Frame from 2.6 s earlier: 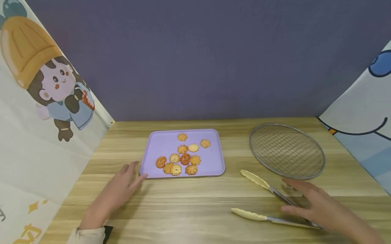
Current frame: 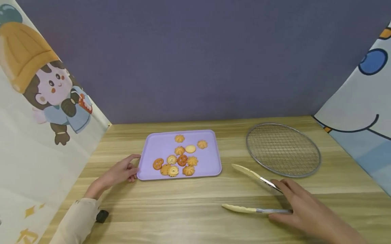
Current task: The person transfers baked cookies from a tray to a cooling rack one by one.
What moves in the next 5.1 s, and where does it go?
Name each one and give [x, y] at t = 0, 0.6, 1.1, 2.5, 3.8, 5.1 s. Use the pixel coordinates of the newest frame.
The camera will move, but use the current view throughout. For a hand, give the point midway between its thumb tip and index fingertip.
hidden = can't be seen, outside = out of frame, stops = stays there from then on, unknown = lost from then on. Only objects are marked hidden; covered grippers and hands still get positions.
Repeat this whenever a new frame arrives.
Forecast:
metal tongs with yellow tips: [271, 199] [262, 174] [247, 158] [226, 145] [251, 152] [288, 148]
golden flower-shaped cookie: [202, 144] [202, 144] [202, 144] [202, 144] [218, 144] [259, 135]
right hand: [272, 200] [264, 175] [250, 160] [232, 147] [257, 154] [296, 152]

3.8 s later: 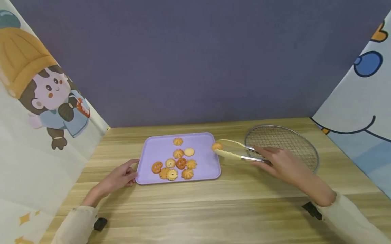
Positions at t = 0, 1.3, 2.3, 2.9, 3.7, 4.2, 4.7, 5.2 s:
metal tongs with yellow tips: [249, 154] [287, 149] [284, 149] [284, 145] [291, 142] [279, 146] [258, 155] [242, 167]
golden flower-shaped cookie: [217, 146] [257, 137] [260, 139] [258, 136] [265, 136] stops
right hand: [256, 156] [295, 154] [294, 155] [294, 151] [304, 153] [286, 153] [264, 159] [241, 166]

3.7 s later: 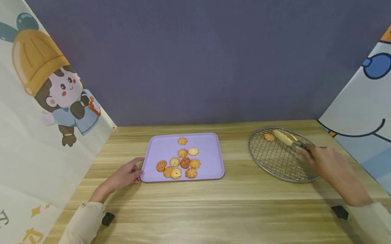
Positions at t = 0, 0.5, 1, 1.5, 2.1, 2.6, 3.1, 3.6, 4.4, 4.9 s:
metal tongs with yellow tips: [296, 144] [283, 148] [262, 156] [245, 168] [229, 161] [223, 161] [221, 163] [228, 162] [244, 161] [259, 156]
golden flower-shaped cookie: [195, 164] [195, 164] [195, 164] [195, 164] [195, 164] [195, 164] [195, 160] [199, 159] [213, 153] [229, 146]
right hand: [309, 156] [290, 155] [267, 160] [244, 167] [232, 163] [225, 164] [223, 165] [230, 165] [248, 164] [264, 160]

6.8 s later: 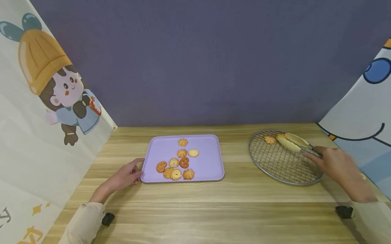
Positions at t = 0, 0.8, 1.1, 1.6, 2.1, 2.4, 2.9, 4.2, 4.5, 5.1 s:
metal tongs with yellow tips: [307, 149] [310, 151] [310, 151] [307, 146] [286, 148] [272, 151] [251, 155] [219, 157] [215, 156] [215, 156]
right hand: [313, 156] [316, 159] [317, 157] [312, 149] [288, 152] [281, 168] [257, 166] [220, 160] [216, 158] [216, 158]

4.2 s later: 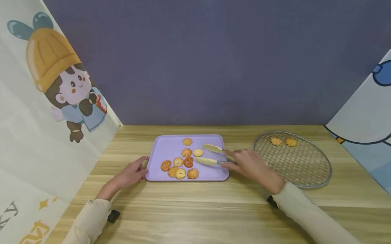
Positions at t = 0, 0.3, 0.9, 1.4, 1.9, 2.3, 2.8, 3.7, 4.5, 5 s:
metal tongs with yellow tips: [224, 157] [220, 156] [220, 157] [226, 157] [239, 159] [252, 164] [265, 169] [286, 163] [291, 161] [291, 160]
pale round cookie: [198, 152] [198, 152] [197, 152] [203, 153] [211, 152] [224, 154] [234, 156] [257, 149] [266, 149] [265, 148]
right hand: [225, 160] [221, 158] [221, 158] [228, 160] [241, 162] [255, 166] [268, 172] [290, 168] [295, 165] [294, 163]

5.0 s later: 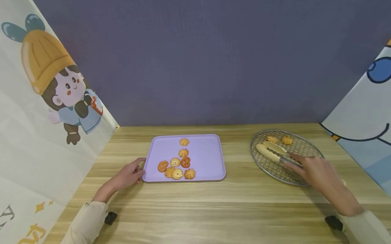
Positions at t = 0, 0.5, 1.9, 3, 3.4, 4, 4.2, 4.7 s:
metal tongs with yellow tips: [287, 158] [288, 157] [257, 166] [227, 166] [223, 164] [222, 163] [222, 164] [219, 169]
golden flower-shaped cookie: [190, 174] [190, 174] [190, 174] [190, 174] [190, 174] [193, 167] stops
right hand: [290, 161] [291, 161] [258, 168] [228, 170] [224, 168] [222, 167] [223, 168] [223, 173]

